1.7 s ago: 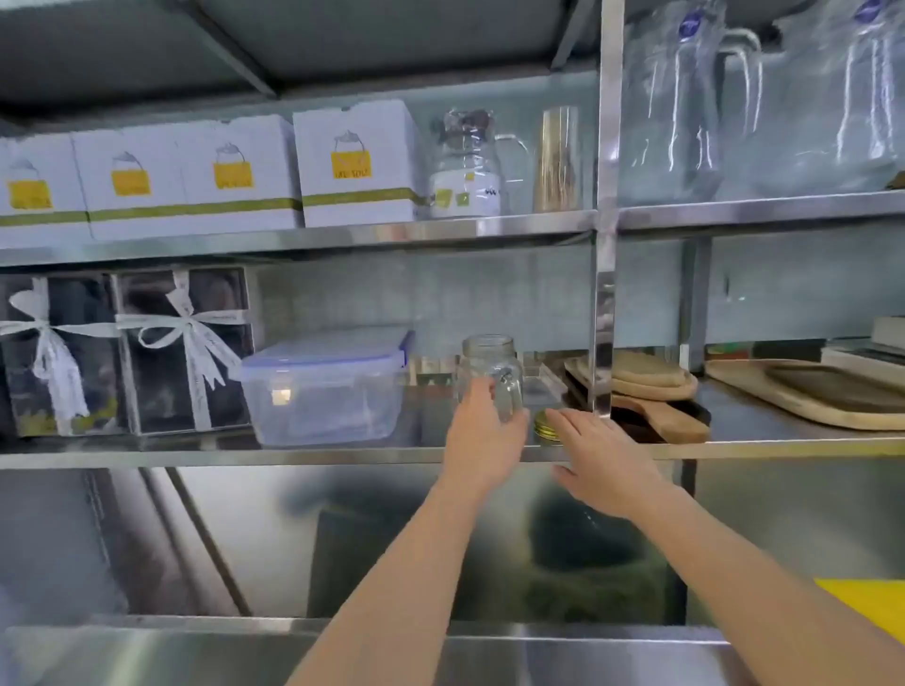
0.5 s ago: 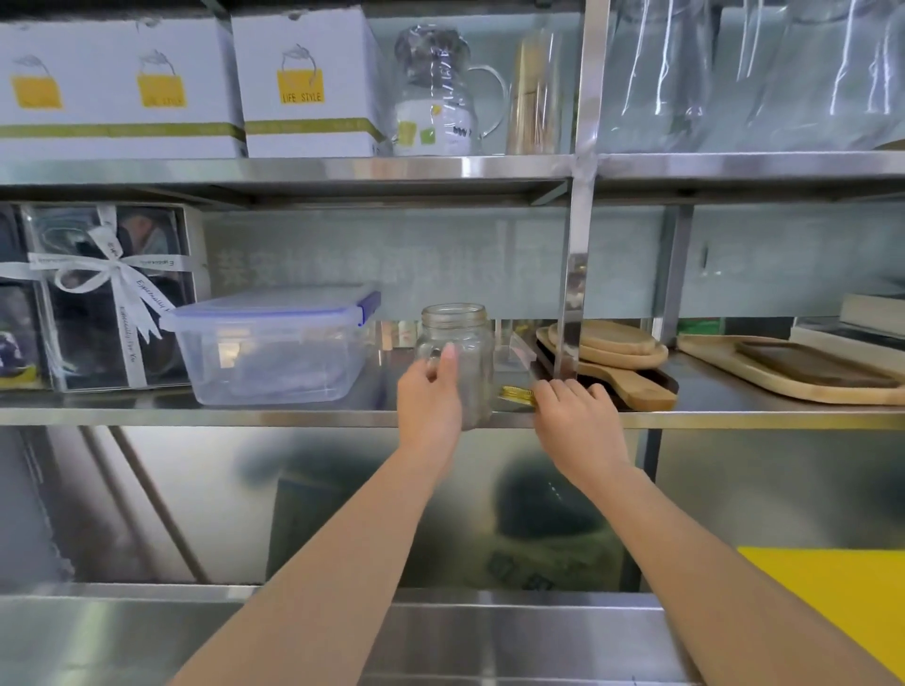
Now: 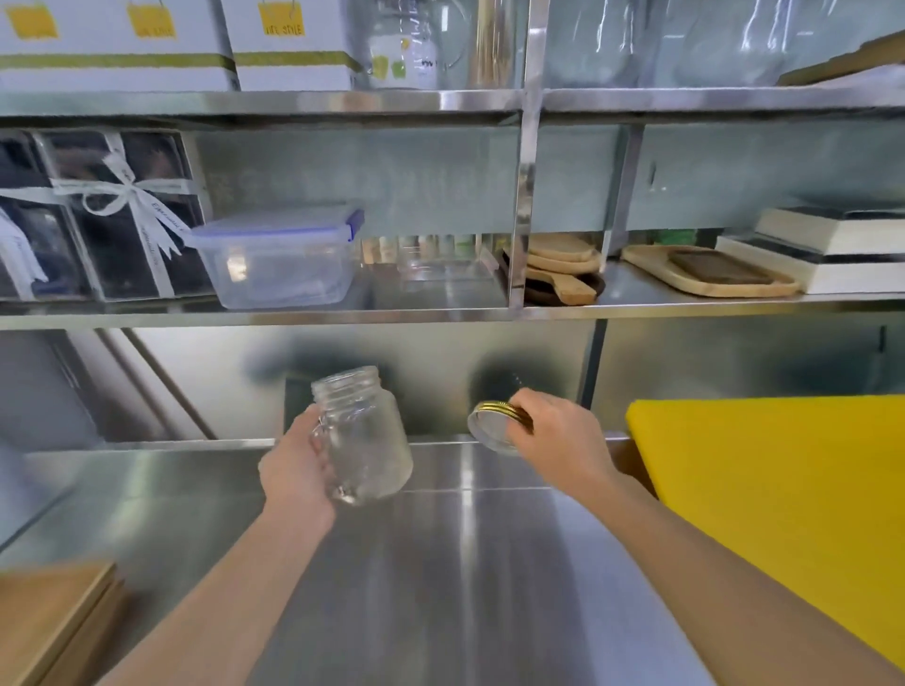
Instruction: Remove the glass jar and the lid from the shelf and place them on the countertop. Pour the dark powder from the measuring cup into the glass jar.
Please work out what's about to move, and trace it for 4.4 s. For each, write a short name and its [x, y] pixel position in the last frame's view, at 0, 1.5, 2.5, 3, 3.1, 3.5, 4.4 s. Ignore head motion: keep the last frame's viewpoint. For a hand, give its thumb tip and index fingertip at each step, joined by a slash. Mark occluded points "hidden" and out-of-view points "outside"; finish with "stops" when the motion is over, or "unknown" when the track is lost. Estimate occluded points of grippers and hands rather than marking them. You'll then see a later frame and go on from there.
glass jar with handle: [362, 437] outside outside outside outside outside outside
gold metal jar lid: [499, 426] outside outside stops
left hand: [328, 408]/[322, 428] outside outside outside outside outside outside
right hand: [505, 408]/[509, 407] outside outside outside outside outside outside

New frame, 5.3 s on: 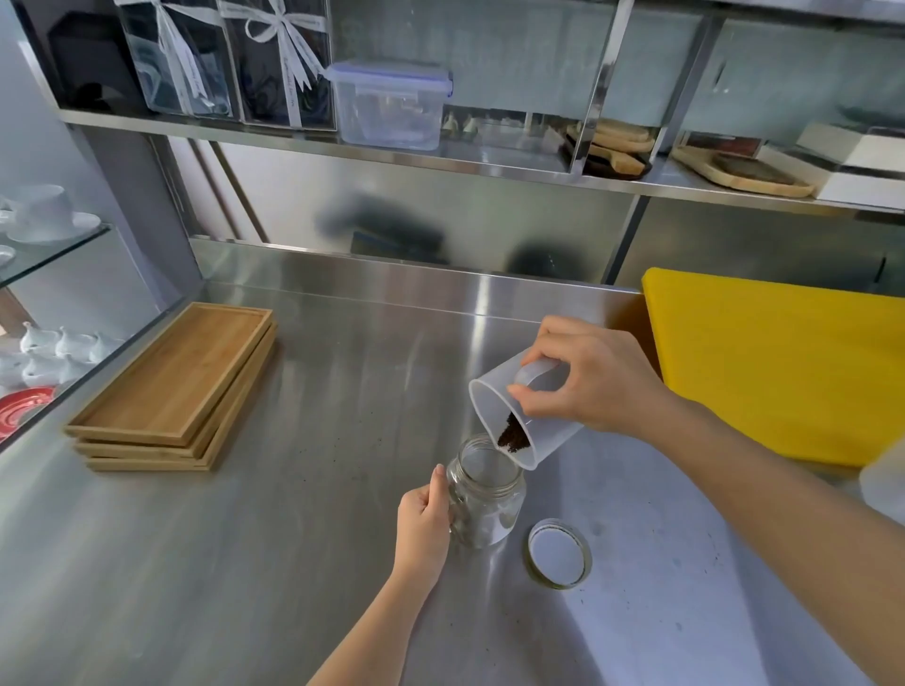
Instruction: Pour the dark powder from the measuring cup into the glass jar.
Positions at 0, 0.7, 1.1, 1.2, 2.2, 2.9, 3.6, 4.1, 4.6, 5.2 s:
small translucent plastic measuring cup: [532, 406] [519, 407] [518, 412] [517, 412] [513, 411] [507, 413] [511, 407] [510, 407] [510, 403] [507, 400]
right hand: [512, 386]/[529, 371] [500, 406]/[522, 386] [499, 411]/[518, 391] [499, 410]/[518, 390] [494, 414]/[511, 394] [488, 418]/[506, 396] [491, 417]/[510, 396] [493, 420]/[506, 398] [493, 418]/[512, 397] [489, 419]/[504, 397]

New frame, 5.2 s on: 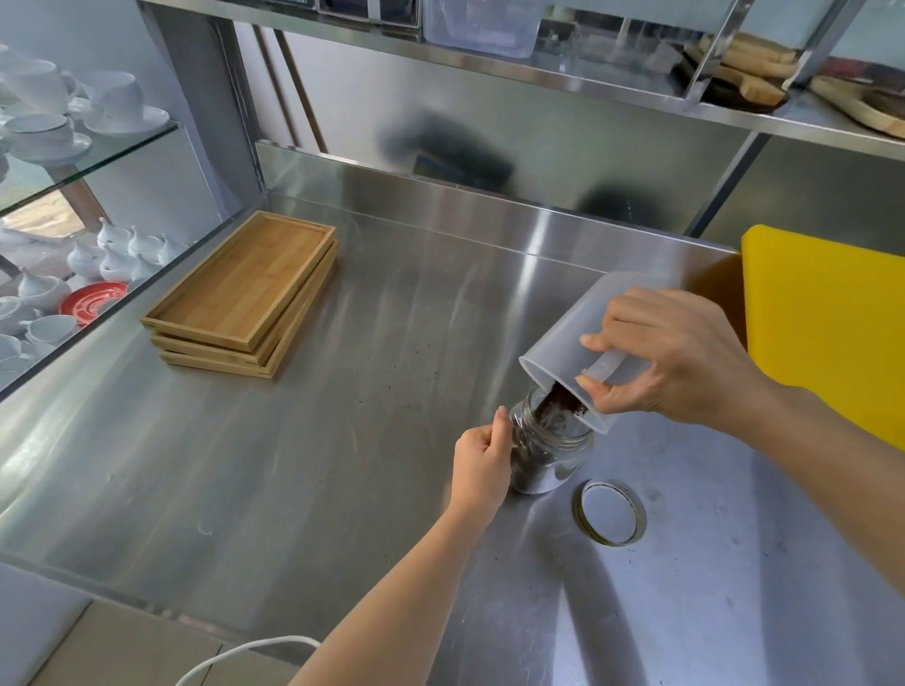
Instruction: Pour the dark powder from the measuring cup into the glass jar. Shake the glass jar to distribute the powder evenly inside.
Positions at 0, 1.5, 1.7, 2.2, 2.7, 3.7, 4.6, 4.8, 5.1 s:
small translucent plastic measuring cup: [593, 349] [599, 346] [598, 349] [598, 342] [591, 354] [673, 420] [692, 430] stops
left hand: [507, 411]/[486, 457] [505, 410]/[486, 454] [506, 410]/[485, 454] [505, 410]/[485, 453] [507, 410]/[486, 458] [507, 411]/[487, 454] [503, 410]/[493, 452] [505, 410]/[498, 457] [511, 431]/[501, 468]
right hand: [579, 366]/[594, 345] [586, 385]/[597, 346] [589, 399]/[591, 353] [589, 396]/[590, 348] [581, 403]/[584, 362] [724, 415]/[721, 432] [673, 403]/[678, 383] [553, 464]/[584, 405] [518, 476]/[571, 406]

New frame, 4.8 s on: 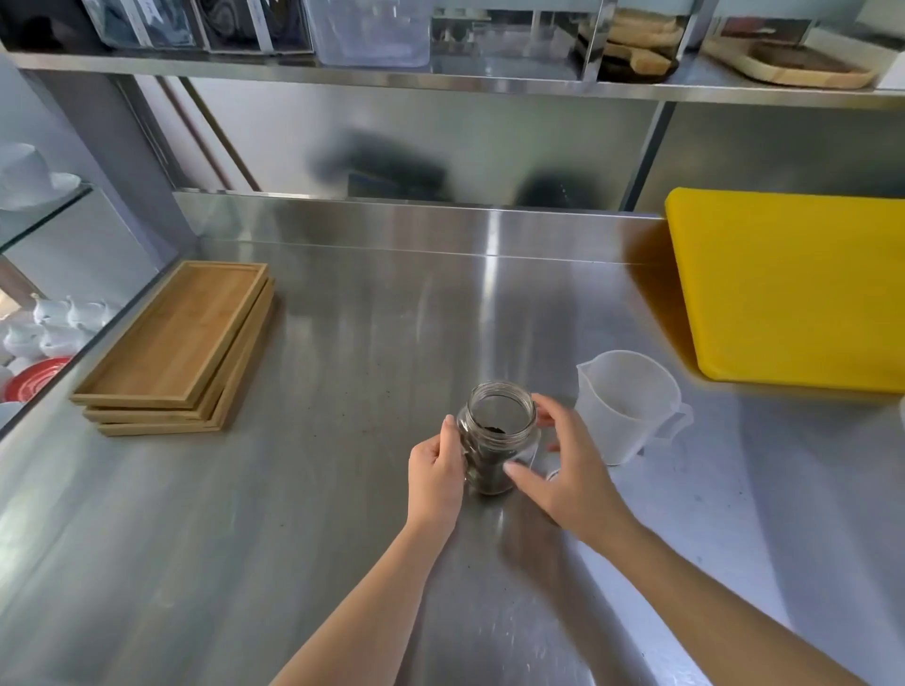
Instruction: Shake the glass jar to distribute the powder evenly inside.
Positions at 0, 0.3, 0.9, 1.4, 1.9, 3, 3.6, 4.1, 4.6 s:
glass jar with handle: [498, 440] [501, 438] [502, 442] [497, 457] [493, 477] [474, 477] [504, 465] [490, 480] [481, 476]
left hand: [452, 417]/[450, 466] [460, 437]/[455, 476] [361, 363]/[370, 366] [413, 384]/[442, 391] [461, 424]/[497, 452] [440, 424]/[486, 442] [436, 403]/[467, 394] [462, 439]/[496, 440] [450, 423]/[469, 414]
right hand: [501, 463]/[523, 398] [475, 480]/[514, 400] [479, 483]/[512, 414] [481, 511]/[505, 427] [474, 535]/[495, 440] [503, 416]/[469, 441] [517, 426]/[492, 421] [521, 432]/[478, 442] [522, 431]/[521, 427]

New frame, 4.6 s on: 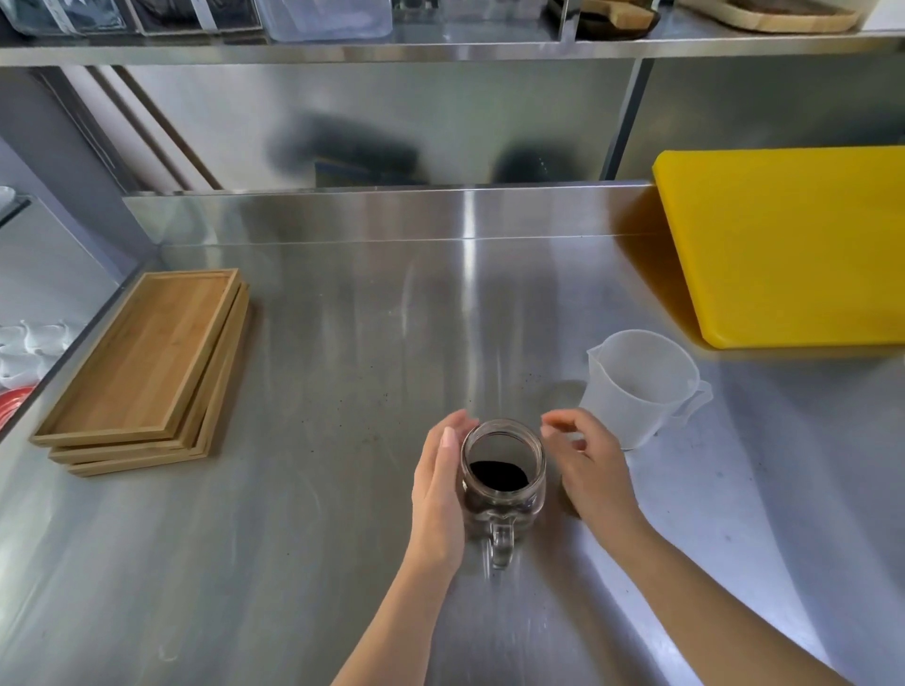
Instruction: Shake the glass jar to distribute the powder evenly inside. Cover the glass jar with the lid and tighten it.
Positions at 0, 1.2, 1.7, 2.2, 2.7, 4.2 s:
glass jar with handle: [501, 482] [511, 493] [509, 495] [505, 503] stops
gold metal jar lid: hidden [569, 394] [511, 456] [507, 460] [516, 453] [505, 470]
left hand: [462, 430]/[480, 416] [528, 532]/[501, 440] [535, 531]/[504, 439] [532, 532]/[507, 441] [531, 527]/[494, 440] [535, 534]/[494, 441]
right hand: [537, 427]/[535, 424] [534, 396]/[568, 361] [497, 496]/[523, 432] [472, 503]/[485, 409] [509, 503]/[470, 412] [504, 527]/[452, 435]

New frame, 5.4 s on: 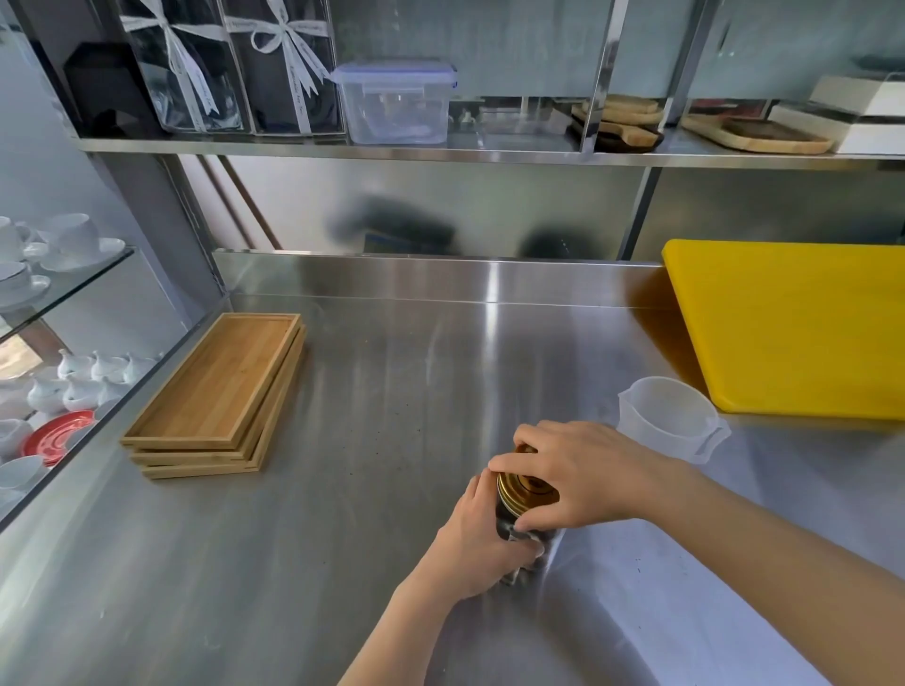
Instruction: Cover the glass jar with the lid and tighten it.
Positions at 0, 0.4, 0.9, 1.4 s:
left hand: [544, 540]/[524, 475] [557, 550]/[516, 473] [553, 548]/[514, 449] [560, 540]/[500, 450]
right hand: [508, 520]/[481, 458] [509, 511]/[510, 466] [500, 494]/[517, 460] [501, 488]/[521, 462]

